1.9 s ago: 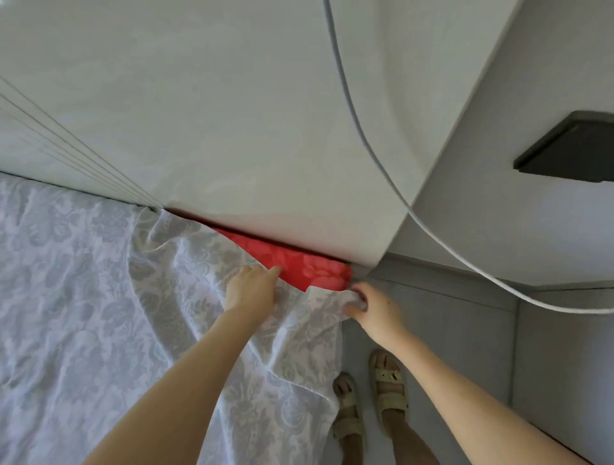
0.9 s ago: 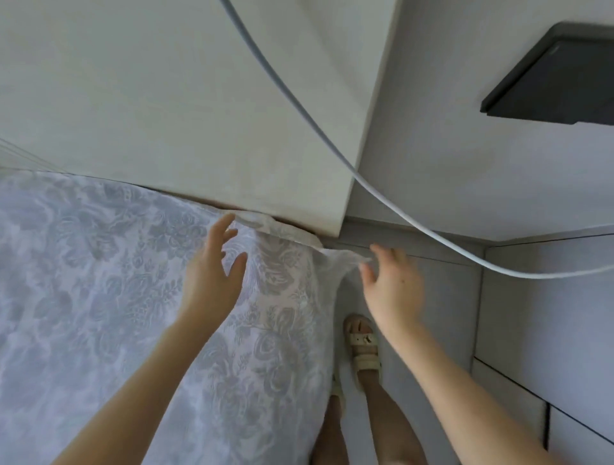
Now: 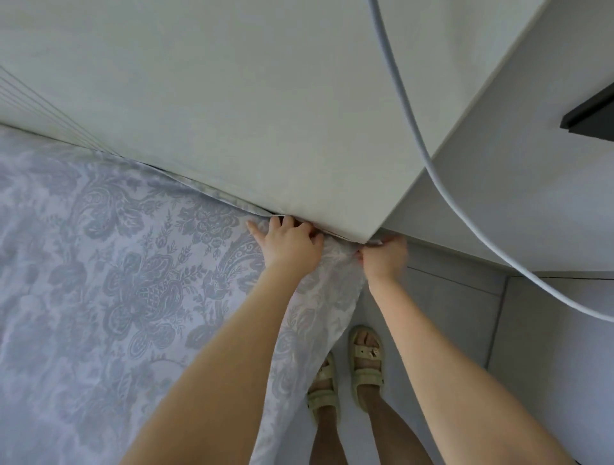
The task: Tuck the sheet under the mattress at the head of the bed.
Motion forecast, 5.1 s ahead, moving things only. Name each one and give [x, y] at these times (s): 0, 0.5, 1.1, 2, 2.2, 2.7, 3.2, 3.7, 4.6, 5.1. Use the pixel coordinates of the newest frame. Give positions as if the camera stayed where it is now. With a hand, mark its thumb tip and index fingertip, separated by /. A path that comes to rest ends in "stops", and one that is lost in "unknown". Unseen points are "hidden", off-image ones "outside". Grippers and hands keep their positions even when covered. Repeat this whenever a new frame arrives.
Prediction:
grey floral bed sheet: [149, 288] [143, 305] [86, 356] outside outside outside outside outside outside outside
left hand: [317, 231]/[309, 237] [230, 254]/[223, 243] [257, 363]/[247, 324] outside outside outside outside outside outside outside
right hand: [361, 245]/[374, 243] [317, 264]/[328, 284] [299, 254]/[301, 248] outside outside outside outside outside outside outside

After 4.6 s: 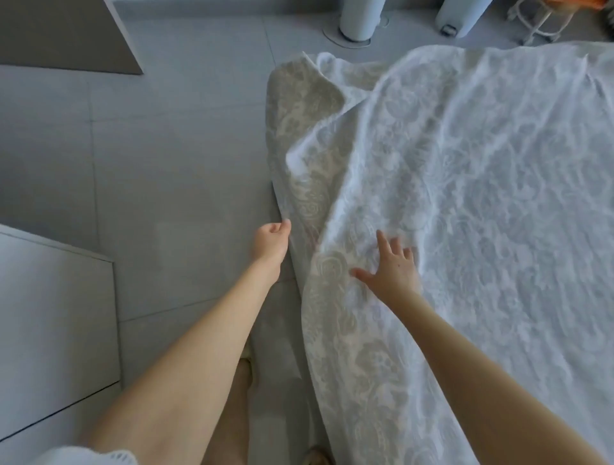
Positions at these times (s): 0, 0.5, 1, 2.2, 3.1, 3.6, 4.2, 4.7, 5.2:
grey floral bed sheet: [460, 240] [424, 173] [417, 102] [367, 77] [333, 30] [325, 42] [405, 75] outside outside
left hand: [288, 217]/[291, 230] [291, 157]/[281, 170] [261, 81]/[259, 92] [280, 34]/[271, 60] outside [183, 10]/[188, 18] [291, 81]/[281, 95] [305, 70]/[298, 69] [495, 410]/[497, 402]
right hand: [351, 269]/[378, 231] [351, 270]/[375, 238] [352, 99]/[357, 110] [335, 42]/[331, 56] [324, 38]/[329, 32] [333, 9]/[330, 16] [348, 80]/[355, 80] [366, 161]/[376, 161] outside

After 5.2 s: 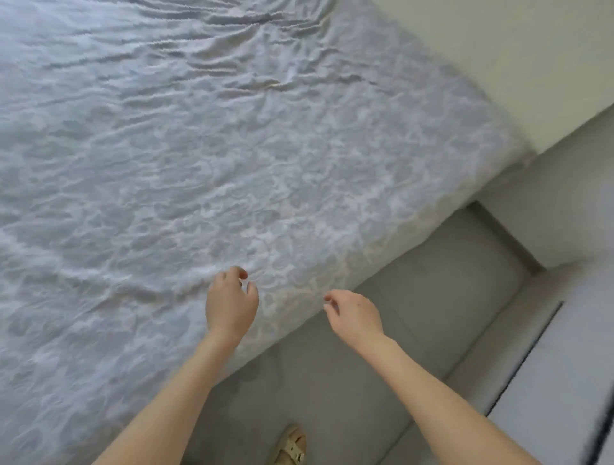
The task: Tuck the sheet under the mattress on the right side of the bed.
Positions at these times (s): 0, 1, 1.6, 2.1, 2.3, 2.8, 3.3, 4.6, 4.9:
grey floral bed sheet: [211, 173] [211, 173] [211, 173] [211, 173] [476, 98] [474, 101] [515, 95] [511, 91] [518, 93]
red mattress: hidden hidden hidden hidden hidden hidden [526, 84] [523, 59] [530, 61]
left hand: [249, 280]/[245, 274] [535, 123]/[532, 124] [568, 101]/[565, 102] [490, 109]/[487, 110] [492, 113]/[486, 115] [496, 118]/[486, 124] [529, 106]/[522, 115] [527, 112]/[526, 102] [527, 112]/[526, 100]
right hand: [328, 300]/[325, 295] [575, 192]/[566, 191] [569, 172]/[558, 177] [522, 139]/[519, 147] [520, 139]/[518, 149] [516, 137]/[511, 145] [540, 107]/[546, 106] [555, 112]/[558, 116] [550, 98]/[544, 106]

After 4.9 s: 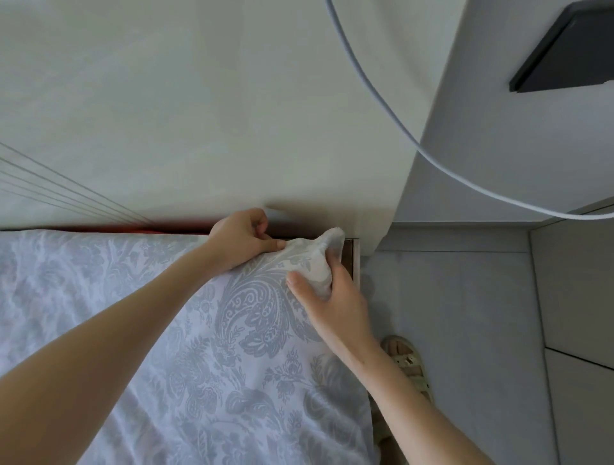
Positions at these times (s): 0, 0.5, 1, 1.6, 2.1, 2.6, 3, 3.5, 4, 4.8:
grey floral bed sheet: [211, 345] [216, 358] [228, 369] [238, 364] [270, 334] [255, 337] [257, 334] [277, 350] [286, 363] [283, 357]
red mattress: [139, 230] [163, 234] [177, 240] [187, 236] hidden hidden hidden hidden hidden hidden
left hand: [288, 241]/[257, 233] [302, 234]/[300, 244] [326, 238]/[308, 264] [340, 227]/[319, 245] [354, 224]/[341, 241] [303, 245]/[299, 258] [309, 255]/[307, 238] [345, 262]/[353, 261] [378, 290]/[354, 280] [397, 316]/[368, 305]
right hand: [284, 273]/[296, 254] [274, 282]/[293, 253] [297, 288]/[312, 262] [356, 275]/[320, 290] [368, 260]/[336, 281] [348, 234]/[335, 239] [347, 236]/[332, 245] [379, 315]/[361, 315] [375, 330]/[358, 320] [374, 323]/[336, 330]

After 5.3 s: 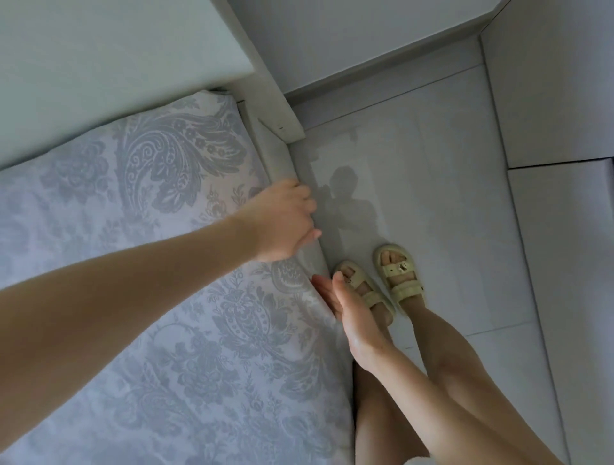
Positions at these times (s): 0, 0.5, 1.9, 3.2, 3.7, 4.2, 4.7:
grey floral bed sheet: [192, 326] [211, 319] [230, 415] [239, 415] [233, 391] [234, 410] [238, 422]
left hand: [323, 228]/[293, 231] [315, 253]/[292, 248] [343, 331]/[327, 322] [351, 334]/[306, 332] [368, 347]/[318, 332] [339, 332]/[318, 319] [378, 338]/[341, 329]
right hand: [334, 273]/[308, 275] [327, 270]/[297, 273] [356, 365]/[324, 360] [349, 370]/[327, 361] [332, 332]/[298, 346] [368, 379]/[342, 403] [358, 377]/[326, 392]

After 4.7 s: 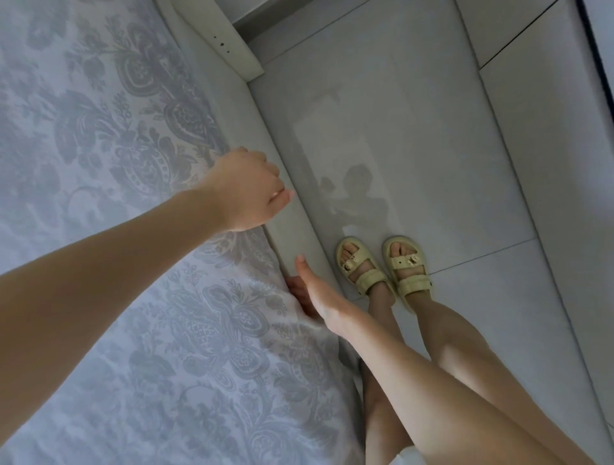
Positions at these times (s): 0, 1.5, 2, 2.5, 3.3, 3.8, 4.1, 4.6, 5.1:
grey floral bed sheet: [163, 297] [198, 350] [214, 364] [202, 386] outside [237, 452] [236, 462] outside outside
left hand: [296, 186]/[267, 197] [331, 289]/[304, 278] [313, 274]/[289, 263] [327, 287]/[304, 282] [345, 361]/[306, 363] [357, 362]/[315, 353] [354, 375]/[316, 376] [377, 377]/[330, 376] [387, 442]/[358, 451]
right hand: [297, 254]/[273, 283] [338, 307]/[299, 338] [327, 314]/[296, 336] [353, 357]/[326, 381] [344, 435]/[331, 414] [337, 385]/[307, 398] [360, 396]/[332, 410] [375, 429]/[343, 447] outside

